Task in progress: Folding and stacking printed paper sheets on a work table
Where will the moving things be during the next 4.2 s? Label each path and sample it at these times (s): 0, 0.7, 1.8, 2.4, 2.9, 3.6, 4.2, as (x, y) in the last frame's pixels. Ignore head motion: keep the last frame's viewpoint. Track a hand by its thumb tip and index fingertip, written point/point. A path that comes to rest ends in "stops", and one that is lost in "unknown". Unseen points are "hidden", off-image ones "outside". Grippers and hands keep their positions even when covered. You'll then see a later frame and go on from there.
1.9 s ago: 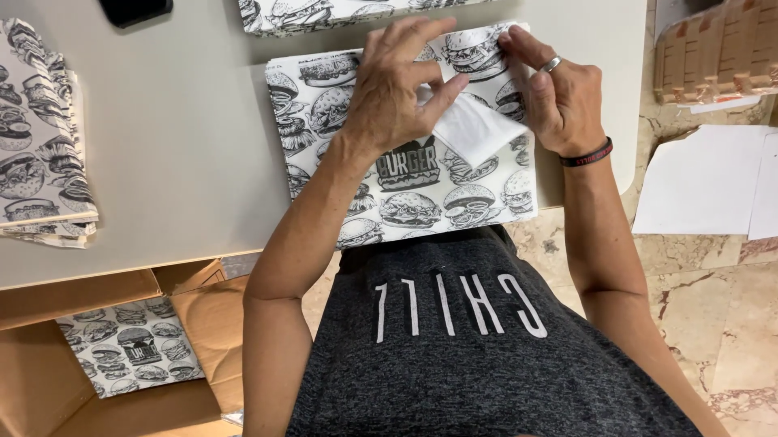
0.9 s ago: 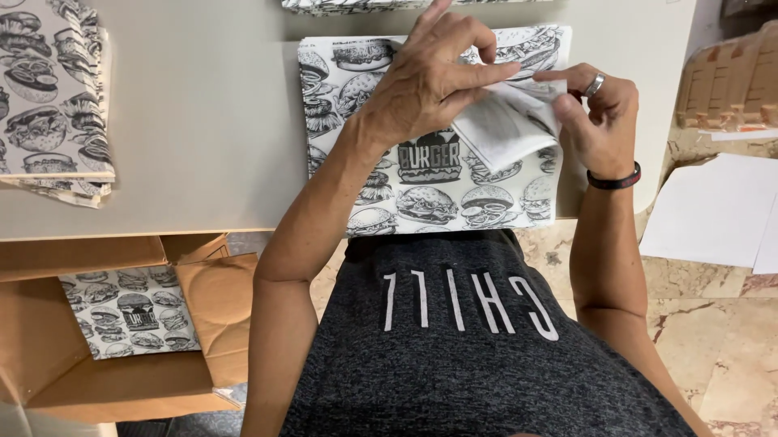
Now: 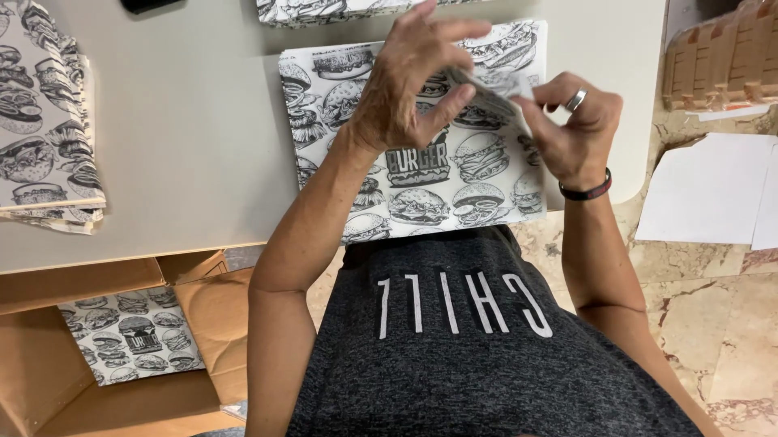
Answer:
left hand: (471, 87)/(474, 69) (468, 80)/(442, 95) (465, 77)/(446, 83) (469, 76)/(439, 94) (470, 86)/(469, 41) (473, 86)/(453, 84) (449, 73)/(445, 94)
right hand: (513, 101)/(524, 108) (546, 70)/(525, 30) (570, 79)/(538, 39) (565, 69)/(546, 24) (604, 70)/(584, 16) (562, 75)/(536, 29) (588, 57)/(572, 7)

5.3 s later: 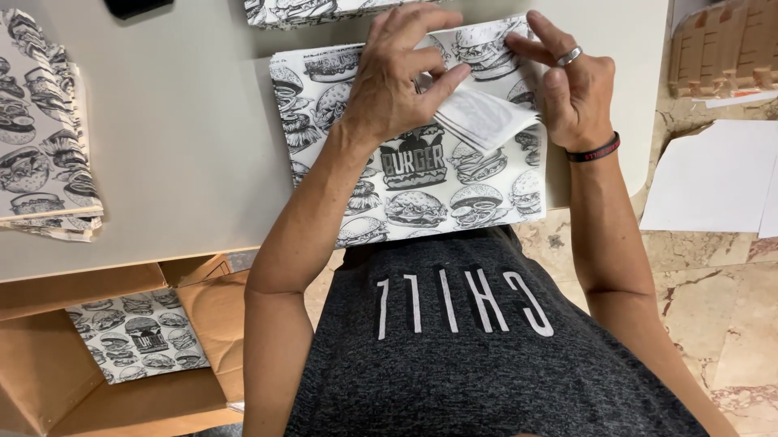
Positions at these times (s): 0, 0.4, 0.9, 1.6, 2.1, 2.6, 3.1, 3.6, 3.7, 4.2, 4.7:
left hand: (467, 72)/(439, 84) (439, 67)/(432, 95) (466, 78)/(440, 81) (469, 74)/(440, 86) (474, 77)/(455, 18) (468, 76)/(436, 93) (469, 81)/(452, 72) (472, 77)/(437, 97) (471, 75)/(438, 90) (453, 72)/(436, 92) (464, 76)/(449, 74)
right hand: (551, 71)/(534, 16) (577, 61)/(562, 2) (553, 79)/(529, 21) (558, 65)/(537, 12) (585, 69)/(566, 6) (567, 54)/(548, 9) (583, 64)/(560, 9) (562, 52)/(536, 17) (559, 58)/(531, 22) (585, 49)/(558, 6) (562, 70)/(537, 19)

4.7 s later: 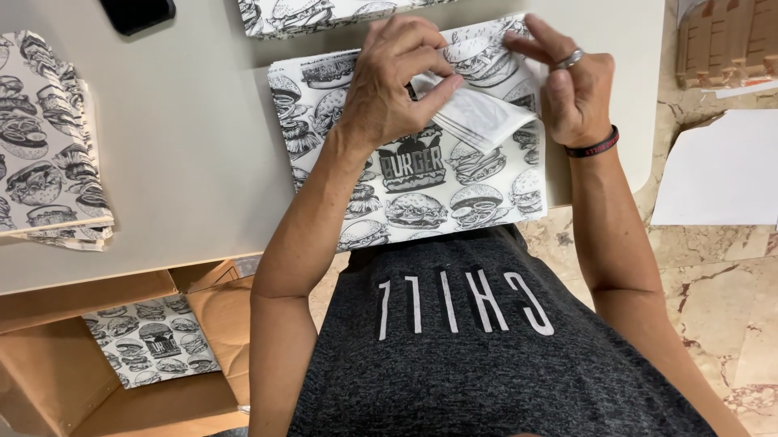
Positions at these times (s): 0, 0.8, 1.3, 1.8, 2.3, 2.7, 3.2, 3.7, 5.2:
left hand: (458, 79)/(443, 77) (461, 82)/(433, 91) (435, 71)/(431, 96) (464, 83)/(436, 83) (458, 74)/(430, 89) (464, 81)/(445, 39) (455, 74)/(429, 90) (456, 77)/(445, 32) (456, 73)/(426, 90)
right hand: (554, 71)/(527, 20) (545, 61)/(520, 20) (577, 51)/(554, 4) (551, 81)/(528, 22) (561, 52)/(543, 5) (577, 68)/(558, 9) (557, 54)/(533, 12) (580, 63)/outside (561, 57)/(541, 8)

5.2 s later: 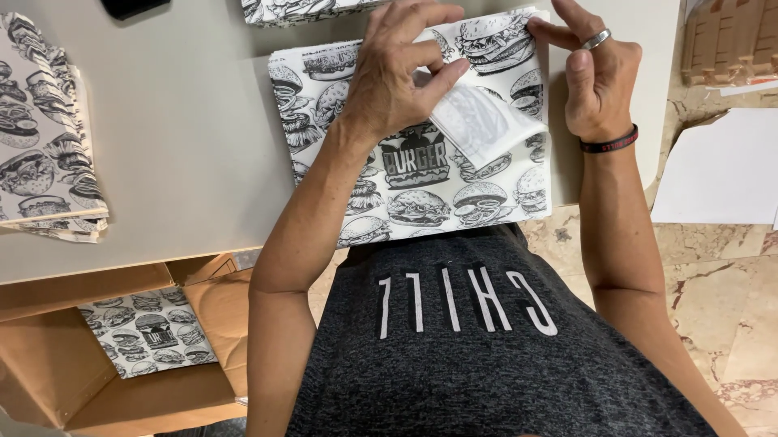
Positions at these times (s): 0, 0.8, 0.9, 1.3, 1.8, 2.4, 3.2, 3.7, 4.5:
left hand: (465, 66)/(434, 83) (474, 65)/(464, 33) (474, 65)/(469, 25) (483, 87)/(461, 70) (477, 102)/(465, 96) (469, 82)/(473, 87) (471, 88)/(462, 87) (464, 76)/(462, 83) (472, 59)/(448, 80)
right hand: (578, 53)/outside (535, 59)/(554, 73) (530, 62)/(547, 81) (512, 82)/(526, 94) (525, 110)/(515, 92) (549, 82)/(532, 58) (521, 72)/(536, 89) (560, 103)/(522, 93) (559, 48)/outside

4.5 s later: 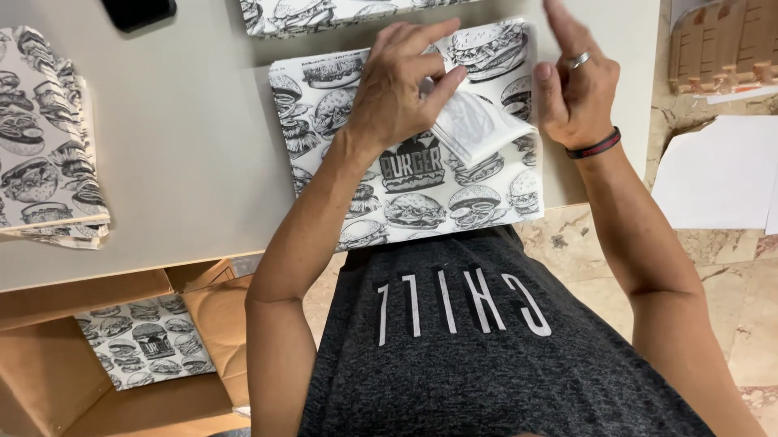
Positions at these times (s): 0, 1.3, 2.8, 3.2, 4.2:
left hand: (463, 73)/(440, 93) (454, 67)/(457, 69) (456, 78)/(440, 95) (454, 72)/(441, 81) (446, 71)/(440, 84)
right hand: (543, 62)/(551, 3) (547, 58)/(549, 20) (547, 74)/(532, 33) (570, 68)/(555, 24) (571, 61)/(552, 20)

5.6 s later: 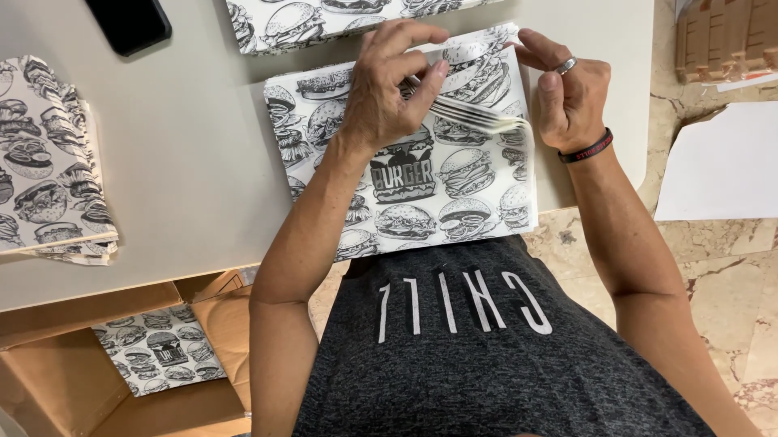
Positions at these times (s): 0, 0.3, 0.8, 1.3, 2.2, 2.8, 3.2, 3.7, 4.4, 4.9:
left hand: (443, 70)/(433, 85) (443, 73)/(434, 91) (474, 161)/(478, 112) (469, 134)/(473, 115) (477, 107)/(461, 111) (468, 93)/(467, 87) (465, 107)/(425, 130) (481, 94)/(480, 59) (473, 88)/(476, 79) (468, 127)/(461, 123)
right hand: (552, 72)/(524, 35) (521, 62)/(525, 36) (500, 67)/(507, 29) (499, 66)/(511, 39) (502, 63)/(526, 66) (548, 79)/(508, 67) (511, 48)/(516, 45) (497, 69)/(512, 76) (500, 105)/(500, 57) (507, 71)/(517, 86)

